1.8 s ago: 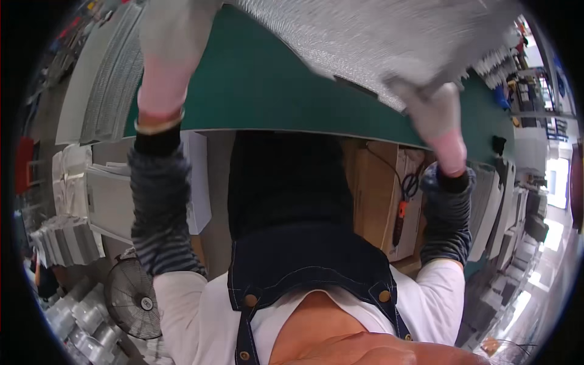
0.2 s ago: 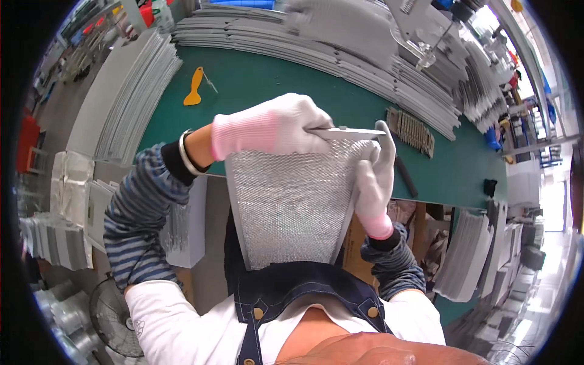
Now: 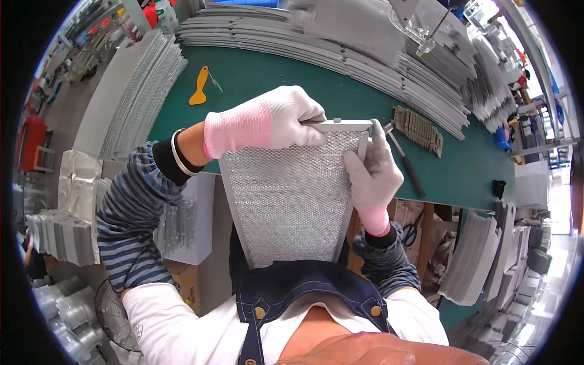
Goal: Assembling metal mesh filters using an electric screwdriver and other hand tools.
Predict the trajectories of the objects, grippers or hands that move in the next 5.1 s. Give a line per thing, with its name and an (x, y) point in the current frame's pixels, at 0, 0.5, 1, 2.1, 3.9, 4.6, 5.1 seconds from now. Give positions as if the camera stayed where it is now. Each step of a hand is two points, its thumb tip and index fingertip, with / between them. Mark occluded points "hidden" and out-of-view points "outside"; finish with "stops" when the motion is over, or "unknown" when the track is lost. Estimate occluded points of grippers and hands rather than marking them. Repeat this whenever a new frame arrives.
framed metal mesh filter: (292, 193) (305, 201) (305, 206) (316, 77) (273, 68) (265, 68) (264, 68)
small hammer with black handle: (403, 160) (403, 160) (403, 160) (403, 160) (415, 111) (399, 153) (399, 153)
left hand: (319, 142)/(315, 133) (346, 164)/(338, 159) (349, 174)/(339, 167) (199, 72)/(205, 67) (352, 102)/(341, 91) (355, 106)/(348, 91) (357, 104)/(344, 92)
right hand: (350, 154)/(376, 120) (376, 171)/(398, 148) (379, 176)/(402, 151) (431, 110)/(431, 101) (382, 102)/(375, 100) (444, 78)/(443, 78) unknown

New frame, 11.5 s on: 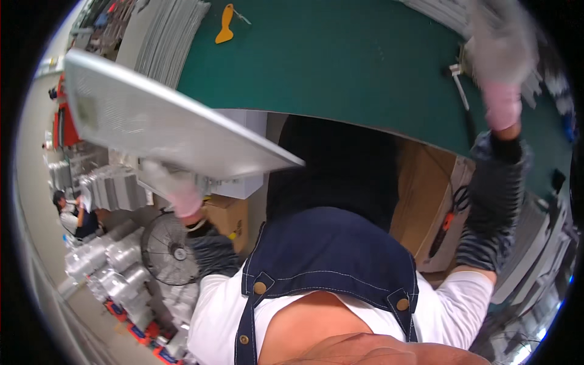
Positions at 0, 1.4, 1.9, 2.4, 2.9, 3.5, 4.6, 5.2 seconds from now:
framed metal mesh filter: (169, 123) (171, 154) stops
notched metal mesh sheet: hidden (149, 54) (144, 62) (78, 91) (289, 14) (335, 63) (330, 66) (325, 81)
notched coarse metal mesh sheet: hidden outside outside outside outside outside hidden (370, 94)
left hand: (185, 153)/(159, 149) outside outside unknown
right hand: (460, 43)/(462, 34) outside outside outside unknown

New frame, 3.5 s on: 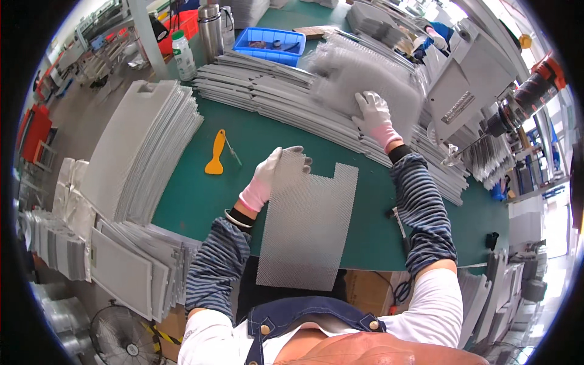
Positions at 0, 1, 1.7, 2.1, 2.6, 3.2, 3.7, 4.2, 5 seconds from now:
notched metal mesh sheet: (306, 224) (304, 228) (302, 242) (321, 241) (311, 230) (303, 229) (308, 230) (330, 234) (302, 218)
notched coarse metal mesh sheet: (370, 82) (378, 91) (318, 236) (315, 242) (293, 220) (285, 218) (289, 218) (313, 220) hidden
notched metal mesh sheet: hidden hidden hidden hidden (464, 310) (464, 310) (464, 310) (461, 274) (300, 214)
left hand: (280, 147)/(302, 150) (273, 149)/(294, 145) (279, 151)/(303, 149) (314, 174)/(320, 154) (279, 150)/(297, 150) (270, 149)/(289, 148) (275, 149)/(295, 149) (302, 164)/(316, 153) (269, 153)/(262, 137)
right hand: (356, 118)/(358, 94) (426, 109)/(427, 101) (354, 221)/(350, 203) (351, 229)/(350, 211) (469, 303)/(481, 299) (483, 325)/(485, 323) (461, 319)/(472, 317) (490, 308)/(499, 292) (339, 230)/(351, 214)

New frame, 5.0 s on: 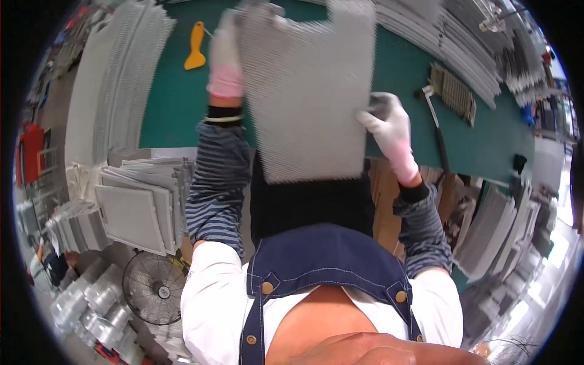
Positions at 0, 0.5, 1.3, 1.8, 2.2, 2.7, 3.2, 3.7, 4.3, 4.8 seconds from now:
notched metal mesh sheet: (308, 96) (322, 179) (343, 182) (330, 176) (320, 176) (327, 170) (329, 167) (328, 166) (323, 165) (329, 163)
beige latch plate: hidden hidden (469, 112) (451, 88) (343, 78) (343, 96) (342, 100) (347, 108) (337, 109) (339, 103)
left hand: (258, 30)/(247, 16) (258, 86)/(307, 78) (349, 132)/(347, 124) (344, 123)/(363, 96) (337, 123)/(358, 103) (318, 110)/(318, 100) (308, 106)/(314, 101) (324, 97)/(327, 92) (316, 95)/(320, 94) (352, 95)/(351, 82)
right hand: (359, 112)/(373, 95) (353, 236)/(347, 226) (467, 118)/(475, 108) (453, 98)/(455, 85) (355, 86)/(345, 72) (358, 103)/(345, 91) (357, 105)/(338, 90) (360, 116)/(349, 106) (358, 125)/(359, 111) (370, 109)/(377, 109)

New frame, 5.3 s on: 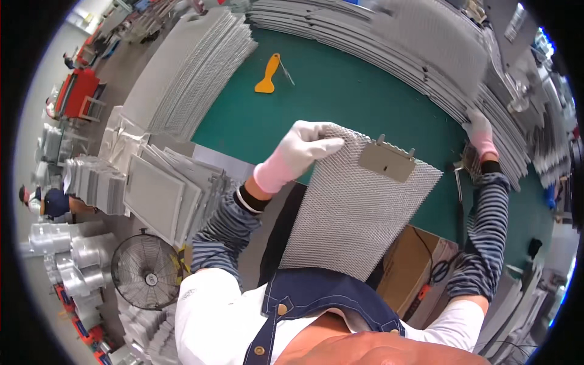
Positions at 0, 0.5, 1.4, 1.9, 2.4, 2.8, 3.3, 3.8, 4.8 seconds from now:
notched metal mesh sheet: (351, 205) (365, 212) (351, 227) (356, 251) (373, 249) (367, 232) (360, 231) (359, 228) (364, 222)
beige latch plate: (386, 161) (401, 174) (393, 184) (411, 214) (439, 217) (421, 191) (414, 191) (414, 186) (403, 180)
long aluminium frame strip: hidden (458, 76) (269, 128) (287, 137) (419, 156) (274, 206) (260, 190) (274, 215) (312, 183)
left hand: (339, 147)/(350, 143) (354, 156)/(366, 133) (338, 154)/(353, 135) (354, 183)/(365, 155) (408, 184)/(387, 171) (360, 165)/(358, 157) (364, 154)/(360, 149) (369, 159)/(353, 161) (351, 139)/(342, 143)
right hand: (466, 123)/(466, 113) (510, 181)/(509, 162) (427, 195)/(415, 175) (427, 226)/(424, 189) (445, 205)/(439, 172) (418, 181)/(409, 152) (419, 182)/(407, 152) (415, 174)/(409, 146) (400, 172)/(393, 150)

